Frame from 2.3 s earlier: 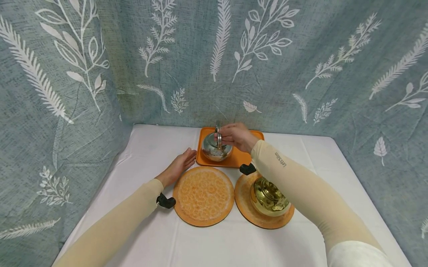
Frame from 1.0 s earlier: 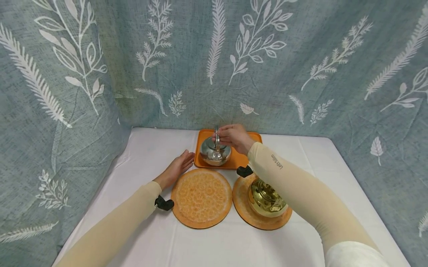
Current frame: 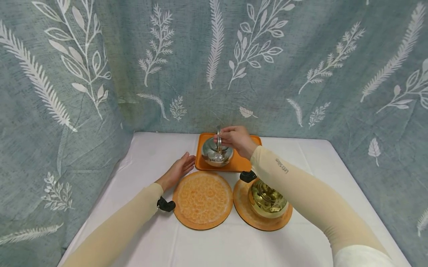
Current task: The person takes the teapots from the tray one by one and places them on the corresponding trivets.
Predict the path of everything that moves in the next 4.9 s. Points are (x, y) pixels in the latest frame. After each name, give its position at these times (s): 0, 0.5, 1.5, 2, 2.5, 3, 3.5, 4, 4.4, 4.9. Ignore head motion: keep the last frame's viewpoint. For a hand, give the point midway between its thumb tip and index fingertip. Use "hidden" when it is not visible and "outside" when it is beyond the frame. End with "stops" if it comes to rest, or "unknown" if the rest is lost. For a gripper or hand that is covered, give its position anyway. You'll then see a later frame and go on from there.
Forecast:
silver teapot: (217, 151) (219, 152) (219, 153) (218, 154) (217, 155) (217, 156) (216, 158) (212, 162) stops
right hand: (210, 133) (211, 133) (211, 133) (211, 133) (211, 134) (210, 136) (210, 138) (205, 142) stops

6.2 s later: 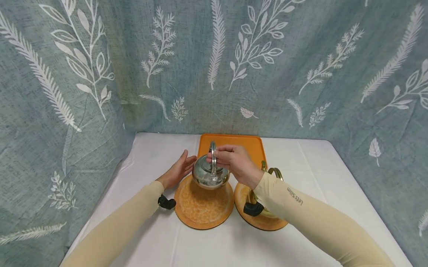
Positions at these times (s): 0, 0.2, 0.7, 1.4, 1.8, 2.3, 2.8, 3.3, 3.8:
silver teapot: (211, 171) (210, 172) (208, 174) (205, 177) (205, 179) (203, 185) (201, 189) stops
right hand: (205, 151) (203, 152) (202, 154) (198, 158) (198, 160) (196, 166) (194, 170) (192, 173) (192, 174)

